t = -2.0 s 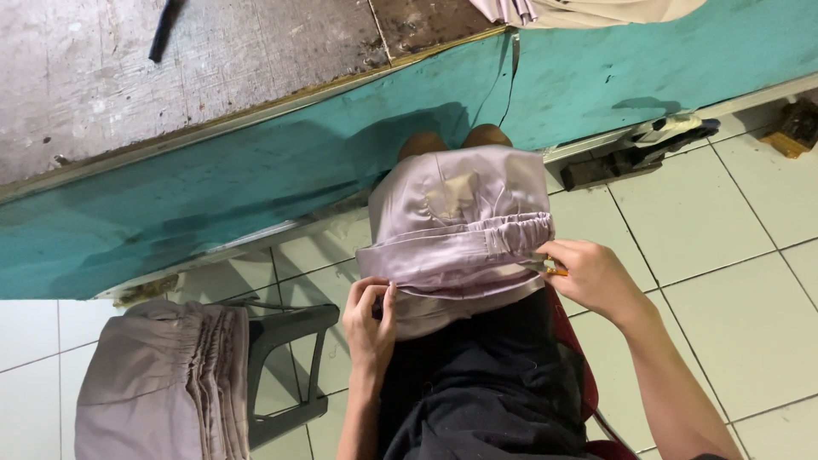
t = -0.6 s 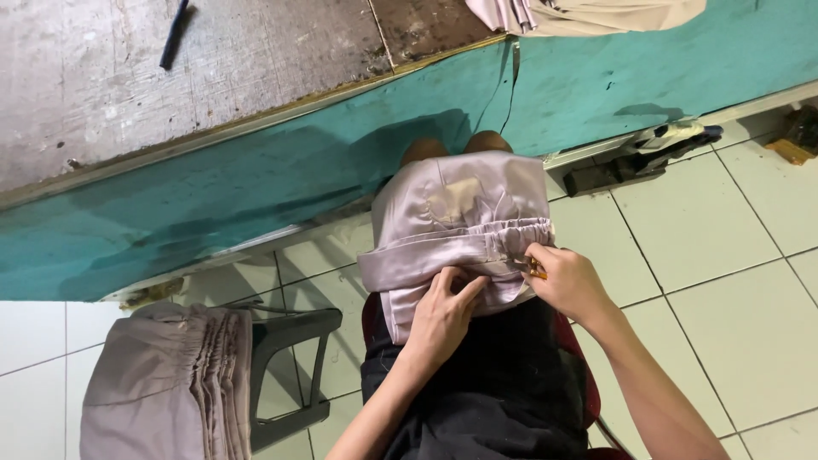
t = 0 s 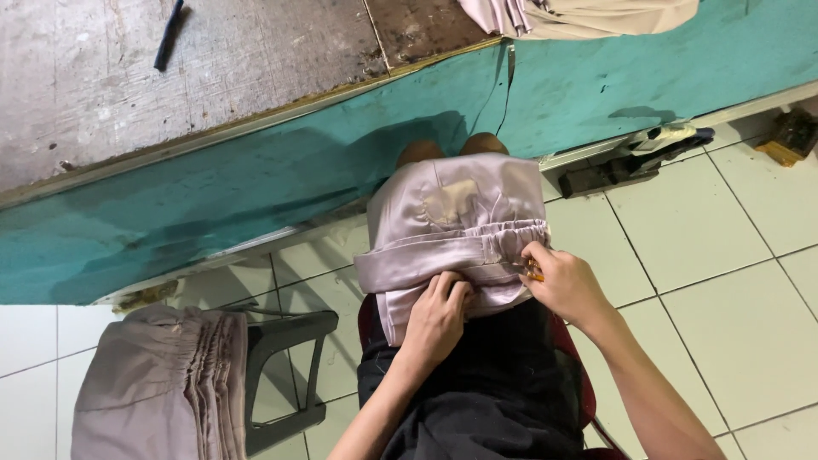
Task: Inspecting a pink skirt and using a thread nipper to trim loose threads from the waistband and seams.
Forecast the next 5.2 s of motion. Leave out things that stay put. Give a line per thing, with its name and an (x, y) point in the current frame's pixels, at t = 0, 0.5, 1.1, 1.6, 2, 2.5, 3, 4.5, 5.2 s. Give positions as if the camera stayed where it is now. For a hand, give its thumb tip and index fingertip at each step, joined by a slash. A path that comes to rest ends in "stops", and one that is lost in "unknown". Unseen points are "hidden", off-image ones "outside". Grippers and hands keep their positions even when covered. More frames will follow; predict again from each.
orange thread nipper: (529, 270) (510, 307) (529, 288) (529, 284) (527, 284) (528, 284) (527, 283) (476, 302) (536, 280)
left hand: (467, 295)/(467, 292) (453, 307)/(457, 310) (353, 291)/(362, 285) (434, 318)/(447, 299) (460, 311)/(461, 279) (476, 304)/(471, 284) (482, 293)/(478, 289) (463, 304)/(458, 306) (340, 311)/(328, 294)
right hand: (520, 280)/(525, 262) (508, 319)/(506, 297) (529, 303)/(517, 269) (525, 301)/(515, 267) (527, 298)/(512, 269) (525, 299)/(511, 268) (525, 300)/(513, 267) (481, 309)/(488, 302) (529, 292)/(519, 266)

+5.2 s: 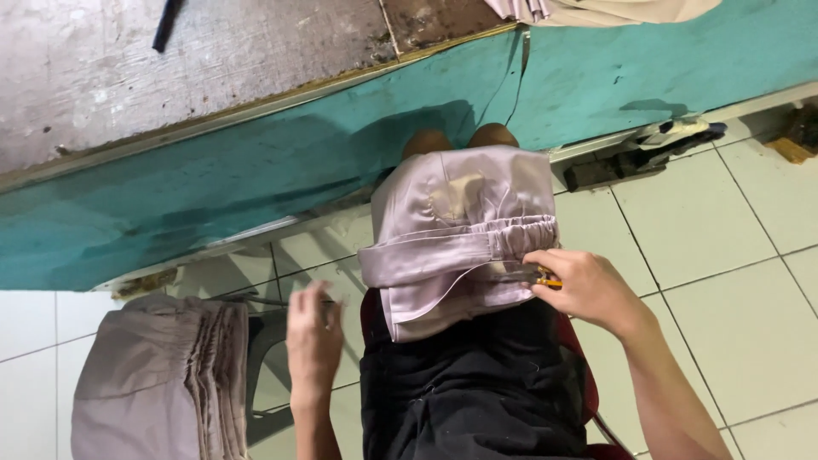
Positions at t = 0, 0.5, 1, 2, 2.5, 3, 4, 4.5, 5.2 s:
orange thread nipper: (542, 276) (557, 273) (552, 269) (557, 259) (567, 254) (558, 239) (556, 278) (551, 276) (543, 258)
left hand: (341, 305)/(330, 287) (403, 326)/(398, 318) (421, 313)/(415, 301) (406, 323)/(401, 300) (382, 290)/(383, 284) (383, 269)/(382, 267) (412, 322)/(406, 309) (397, 303)/(393, 304) (399, 277)/(394, 283)
right hand: (535, 288)/(525, 261) (539, 292)/(533, 266) (535, 286)/(530, 259) (542, 269)/(538, 257) (546, 260)/(543, 252) (536, 244)/(538, 234) (530, 301)/(525, 258) (538, 278)/(529, 266) (535, 257)/(531, 251)

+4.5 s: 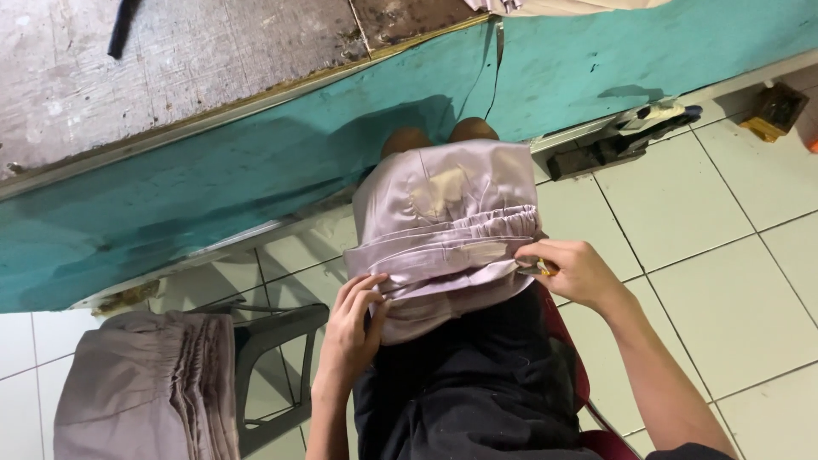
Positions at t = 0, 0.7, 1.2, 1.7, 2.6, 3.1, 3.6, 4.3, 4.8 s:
orange thread nipper: (539, 267) (531, 249) (527, 246) (527, 246) (443, 272) (482, 264) (547, 278) (538, 270) (518, 282)
left hand: (386, 303)/(382, 305) (387, 277)/(381, 284) (453, 275)/(457, 263) (438, 261)/(441, 263) (426, 264)/(425, 264) (386, 254)/(385, 256) (416, 325)/(409, 308) (462, 302)/(465, 295) (459, 301)/(457, 296)
right hand: (527, 270)/(517, 259) (523, 249)/(518, 243) (517, 249)/(520, 244) (517, 249)/(521, 246) (444, 288)/(451, 272) (479, 283)/(483, 266) (535, 292)/(514, 257) (524, 283)/(512, 255) (503, 293)/(501, 266)

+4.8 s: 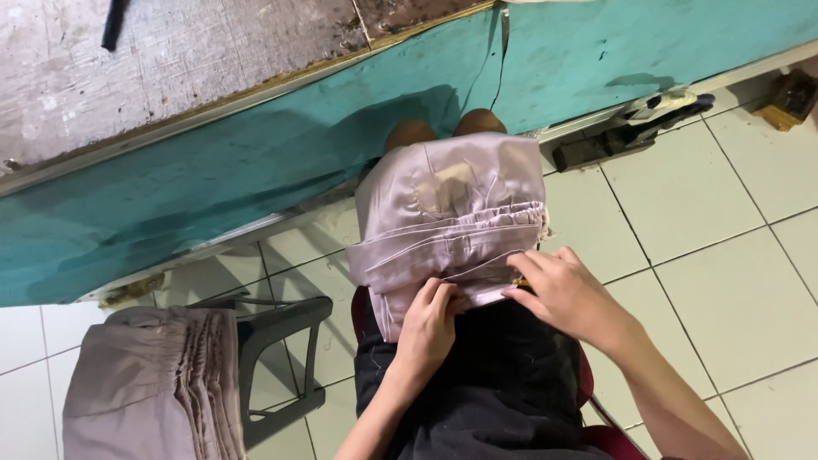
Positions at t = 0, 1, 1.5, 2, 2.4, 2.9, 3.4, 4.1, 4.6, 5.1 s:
orange thread nipper: (521, 281) (524, 303) (553, 261) (550, 236) (544, 238) (501, 260) (462, 262) (548, 247) (576, 255) (584, 258)
left hand: (461, 300)/(459, 295) (365, 291)/(365, 280) (381, 300)/(380, 297) (376, 262)/(374, 257) (442, 250)/(443, 236) (429, 246)/(427, 247) (435, 251)/(428, 253) (403, 286)/(384, 272) (377, 297)/(371, 287) (399, 306)/(380, 293)
right hand: (505, 293)/(504, 265) (526, 319)/(518, 289) (548, 268)/(532, 250) (533, 235)/(534, 230) (526, 237)/(530, 226) (487, 267)/(493, 248) (459, 268)/(460, 261) (520, 257)/(524, 226) (548, 257)/(543, 257) (557, 293)/(547, 271)

